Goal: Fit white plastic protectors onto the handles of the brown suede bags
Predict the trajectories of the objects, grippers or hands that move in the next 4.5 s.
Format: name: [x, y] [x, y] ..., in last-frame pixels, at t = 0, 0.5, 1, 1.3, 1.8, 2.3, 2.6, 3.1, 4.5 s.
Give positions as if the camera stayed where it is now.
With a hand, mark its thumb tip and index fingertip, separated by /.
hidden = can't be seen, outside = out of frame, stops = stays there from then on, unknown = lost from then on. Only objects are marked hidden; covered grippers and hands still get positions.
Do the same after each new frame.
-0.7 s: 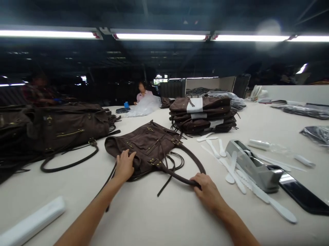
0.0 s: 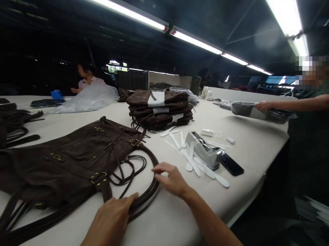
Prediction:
brown suede handbag: [72, 164] [62, 165] [62, 171] stops
white serrated plastic handle protector: hidden [172, 134] [162, 133] [110, 175] [121, 204] outside [137, 184] [135, 160] [109, 173]
left hand: [122, 211]/[137, 196] [137, 209]/[143, 199] [138, 200]/[138, 175] [108, 160]/[124, 169] [130, 183]/[136, 191] [140, 187]/[144, 194] [135, 189]/[149, 180] [166, 240]/[173, 208] [109, 173]/[116, 169]
right hand: [157, 174]/[152, 169] [171, 140]/[174, 137] [163, 139]/[162, 140] [115, 189]/[119, 178] [112, 233]/[116, 231] outside [125, 199]/[133, 198] [135, 175]/[141, 179] [160, 167]/[155, 153]

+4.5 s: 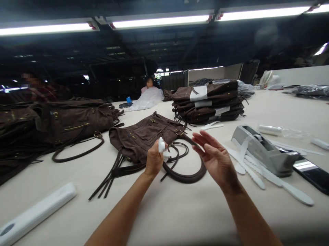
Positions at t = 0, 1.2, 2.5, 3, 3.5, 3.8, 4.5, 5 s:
white serrated plastic handle protector: [162, 147] [182, 186] [195, 177] [192, 177] [192, 171] [203, 169] [197, 171] [224, 159]
left hand: [163, 147]/[167, 146] [190, 164]/[192, 167] [200, 176]/[199, 173] [199, 180]/[195, 178] [196, 174]/[200, 175] [203, 183]/[206, 188] [199, 177]/[201, 186] [201, 180]/[204, 183]
right hand: [205, 145]/[201, 133] [209, 230]/[215, 240] [222, 145]/[223, 147] [194, 166]/[191, 167] outside [205, 169]/[205, 175] [200, 165]/[199, 165] [224, 143]/[224, 149]

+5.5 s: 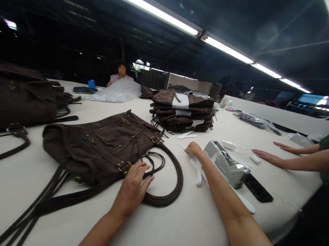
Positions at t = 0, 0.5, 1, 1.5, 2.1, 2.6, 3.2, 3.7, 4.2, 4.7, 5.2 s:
brown suede handbag: [103, 147] [99, 148] [101, 149] [103, 152] [105, 152] [99, 151] [119, 147] [103, 152] stops
white serrated plastic handle protector: [187, 150] [190, 140] [178, 172] [180, 173] [178, 181] [172, 180] [169, 193] [169, 188] [166, 183] [173, 191] [165, 177]
left hand: [152, 175]/[151, 166] [154, 209]/[163, 202] [164, 184]/[162, 181] [164, 180]/[168, 190] [170, 189]/[170, 187] [168, 183]/[164, 176] [172, 193]/[164, 182] [169, 188]/[168, 184] [166, 184]/[166, 187] [164, 184]/[167, 189] [162, 183]/[165, 193]
right hand: [184, 145]/[186, 145] [189, 136]/[188, 136] [183, 166]/[184, 168] [185, 169]/[186, 172] [178, 178]/[177, 166] [170, 188]/[173, 179] [187, 172]/[192, 163] [186, 178]/[180, 172] [165, 184]/[164, 191] [174, 189]/[174, 181] [169, 187]/[168, 191]

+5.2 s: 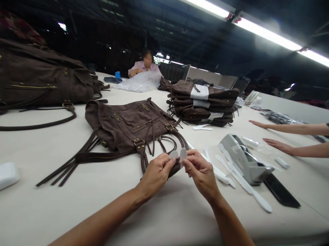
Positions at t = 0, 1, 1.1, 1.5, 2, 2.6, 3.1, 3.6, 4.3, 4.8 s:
brown suede handbag: [130, 126] [134, 127] [134, 127] [134, 127] [135, 127] [136, 129] [142, 129] [163, 131] [160, 131] [157, 130]
white serrated plastic handle protector: [178, 156] [180, 166] [179, 166] [181, 167] [181, 165] [178, 169] [180, 172] [202, 166] [195, 146] [208, 161]
left hand: [176, 158]/[178, 168] [174, 165]/[179, 155] [174, 165]/[179, 156] [175, 168]/[181, 158] [177, 169]/[183, 165] [179, 164]/[178, 168] [182, 169]/[180, 174] [206, 158]/[200, 161] unknown
right hand: [183, 162]/[181, 166] [181, 163]/[179, 168] [181, 163]/[178, 168] [182, 162]/[180, 170] [182, 162]/[180, 169] [179, 167]/[180, 170] [184, 168]/[179, 183] [207, 162]/[199, 175] [203, 155]/[196, 168] [201, 165]/[198, 156]

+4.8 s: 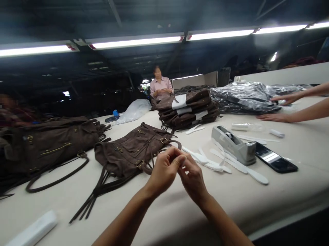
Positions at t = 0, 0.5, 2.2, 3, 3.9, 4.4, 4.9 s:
brown suede handbag: [131, 150] [129, 151] [126, 136] stops
brown suede handbag: [57, 145] [57, 145] [13, 141] [135, 187] [114, 181] [80, 165] [115, 189]
white serrated plastic handle protector: [181, 159] [189, 150] [160, 165] hidden hidden hidden hidden
left hand: [186, 156]/[184, 162] [155, 166]/[157, 167] [38, 85]/[49, 94] [188, 133]/[185, 139] [148, 163]/[151, 146] [93, 101]/[94, 96] [135, 153]/[146, 145]
right hand: [179, 164]/[177, 157] [188, 146]/[188, 148] [164, 178]/[158, 175] [171, 170]/[168, 154] [151, 154]/[146, 144] unknown

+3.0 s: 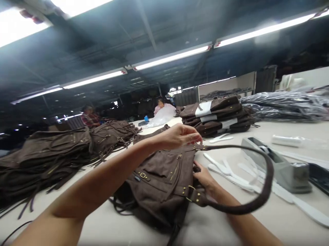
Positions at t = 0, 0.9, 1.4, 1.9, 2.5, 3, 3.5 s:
brown suede handbag: [157, 179] [142, 170] [127, 152] [143, 177] [151, 184] [154, 182] [143, 147]
left hand: [203, 139]/[201, 145] [168, 163]/[172, 148] [133, 111]/[134, 107] [158, 152]/[167, 147] [137, 164]/[132, 160] [134, 164]/[131, 164] [129, 128]/[127, 127]
right hand: [189, 174]/[187, 159] [171, 155]/[168, 145] unknown

